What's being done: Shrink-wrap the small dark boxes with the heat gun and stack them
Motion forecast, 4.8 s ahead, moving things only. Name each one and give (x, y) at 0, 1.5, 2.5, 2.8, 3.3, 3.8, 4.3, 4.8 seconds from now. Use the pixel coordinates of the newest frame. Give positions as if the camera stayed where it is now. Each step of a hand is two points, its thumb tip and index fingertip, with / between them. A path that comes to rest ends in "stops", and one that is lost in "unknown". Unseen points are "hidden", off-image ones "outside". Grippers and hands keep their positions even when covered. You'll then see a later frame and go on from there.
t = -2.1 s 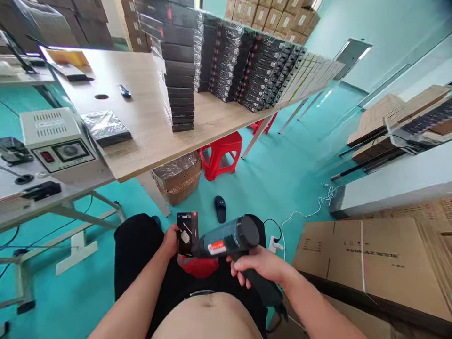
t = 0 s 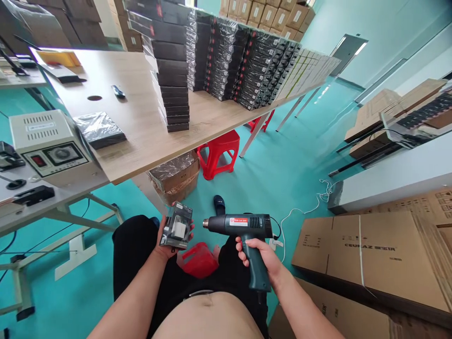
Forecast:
dark teal heat gun: (242, 226) (211, 225) (227, 224) (221, 233) (228, 222) (221, 234) (239, 226) (235, 224)
left hand: (169, 217)/(188, 215) (177, 221)/(185, 221) (172, 220)/(182, 217) (171, 216)/(181, 213) (171, 216)/(178, 218) stops
right hand: (248, 242)/(239, 240) (218, 247)/(213, 245) (231, 247)/(224, 245) (231, 253)/(222, 252) (224, 246)/(218, 243) (221, 258)/(217, 259) (240, 242)/(233, 240) (236, 240)/(229, 238)

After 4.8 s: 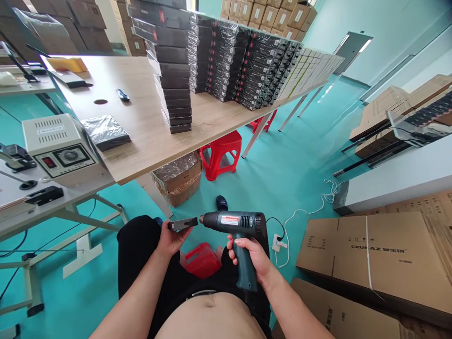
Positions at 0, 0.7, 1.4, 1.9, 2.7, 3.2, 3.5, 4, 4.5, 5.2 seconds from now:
dark teal heat gun: (237, 224) (242, 233) (244, 230) (240, 220) (247, 225) (241, 226) (239, 221) (232, 250) (230, 252) (253, 229)
small dark box in shrink film: (183, 225) (179, 223) (186, 230) (189, 228) (193, 225) (192, 226) (188, 231) (182, 231) (179, 229) (192, 226)
left hand: (173, 220)/(180, 219) (175, 228)/(178, 221) (179, 229)/(182, 224) unknown
right hand: (238, 240)/(230, 238) (247, 255)/(237, 251) (244, 251)/(236, 248) (244, 238)/(236, 235) (250, 245)/(242, 242) (244, 245)/(237, 243) (244, 241)/(236, 238) (239, 275)/(231, 271) (236, 277)/(227, 270) (257, 248)/(248, 244)

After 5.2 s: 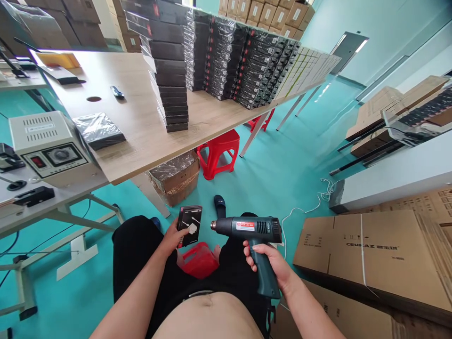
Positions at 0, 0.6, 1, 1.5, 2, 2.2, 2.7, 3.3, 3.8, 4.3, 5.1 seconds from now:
dark teal heat gun: (250, 229) (251, 225) (247, 226) (240, 225) (223, 229) (232, 228) (226, 230) (240, 222) (222, 233) (237, 225) (231, 215)
left hand: (190, 228)/(188, 219) (187, 231)/(190, 224) (185, 231)/(189, 222) (184, 232)/(189, 222) (184, 232)/(190, 222) (184, 232)/(190, 223) (183, 231)/(188, 221) (183, 229)/(186, 219) (185, 229)/(186, 220) (183, 230)/(185, 220) (178, 231)/(178, 227)
right hand: (254, 247)/(246, 244) (255, 243)/(246, 240) (250, 245)/(243, 241) (240, 249)/(232, 245) (229, 251)/(223, 250) (229, 252)/(223, 250) (231, 253)/(225, 252) (239, 243)/(234, 241) (227, 257)/(221, 255) (239, 246)/(233, 244) (233, 239)/(226, 235)

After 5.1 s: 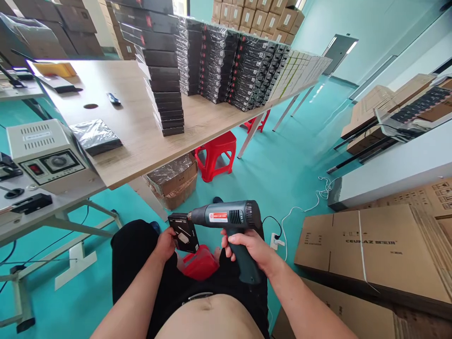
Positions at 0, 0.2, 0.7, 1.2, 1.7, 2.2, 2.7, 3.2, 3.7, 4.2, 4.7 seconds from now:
dark teal heat gun: (228, 216) (221, 233) (233, 242) (233, 243) (233, 217) (206, 241) (218, 236) (215, 230) (225, 223) (237, 231) (230, 223)
small dark box in shrink film: (184, 232) (178, 230) (177, 228) (176, 229) (175, 235) (178, 231) (179, 231) (170, 228) (177, 226) stops
left hand: (177, 234)/(177, 230) (173, 232)/(175, 227) (170, 231)/(172, 224) (169, 232)/(171, 225) (174, 220)/(191, 223) (171, 221)/(182, 221) (170, 221)/(184, 220) (166, 219)/(175, 222) (165, 220)/(172, 222) (171, 225)/(174, 219) (171, 225)/(173, 220)
right hand: (231, 239)/(224, 235) (228, 260)/(221, 258) (238, 266)/(229, 262) (241, 267)/(231, 263) (236, 234)/(229, 233) (218, 264)/(213, 264) (229, 254)/(222, 252) (222, 252)/(214, 248) (221, 243)/(216, 241) (240, 250)/(232, 248) (228, 239)/(222, 237)

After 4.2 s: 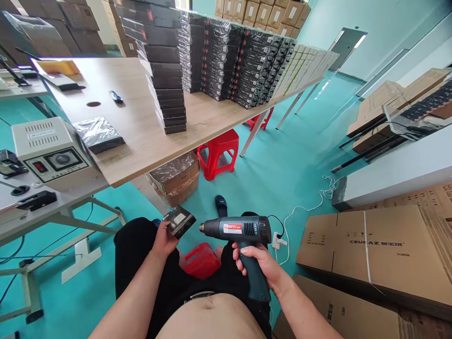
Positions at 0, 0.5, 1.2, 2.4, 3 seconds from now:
dark teal heat gun: (239, 230) (232, 222) (233, 243) (229, 225) (225, 227)
small dark box in shrink film: (179, 221) (178, 222) (174, 230) (183, 229) (181, 228)
left hand: (173, 223)/(176, 217) (173, 223)/(175, 218) (173, 222)/(185, 217) (179, 236)/(181, 223) (177, 236)/(184, 223)
right hand: (242, 250)/(233, 247) (230, 238)/(224, 236) (248, 263)/(237, 261) (228, 248)/(222, 244) (228, 249)/(222, 245)

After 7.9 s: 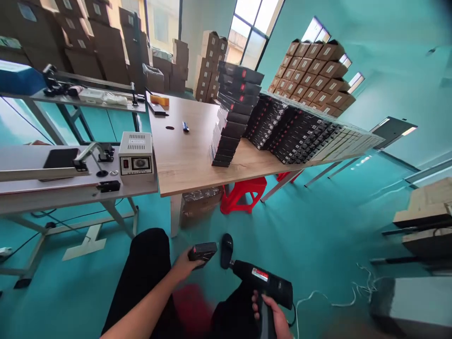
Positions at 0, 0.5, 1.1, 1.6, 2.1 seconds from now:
dark teal heat gun: (264, 282) (275, 292) (262, 287) (246, 280) (259, 282)
small dark box in shrink film: (203, 251) (209, 267) (207, 271) (202, 272) (205, 269)
left hand: (205, 260)/(205, 250) (209, 276)/(209, 265) (203, 278)/(205, 267) (200, 279)/(202, 271) (203, 277)/(204, 266)
right hand: (262, 293)/(256, 291) (278, 321)/(268, 315) (263, 312)/(254, 306) (247, 305)/(240, 302) (261, 304)/(253, 301)

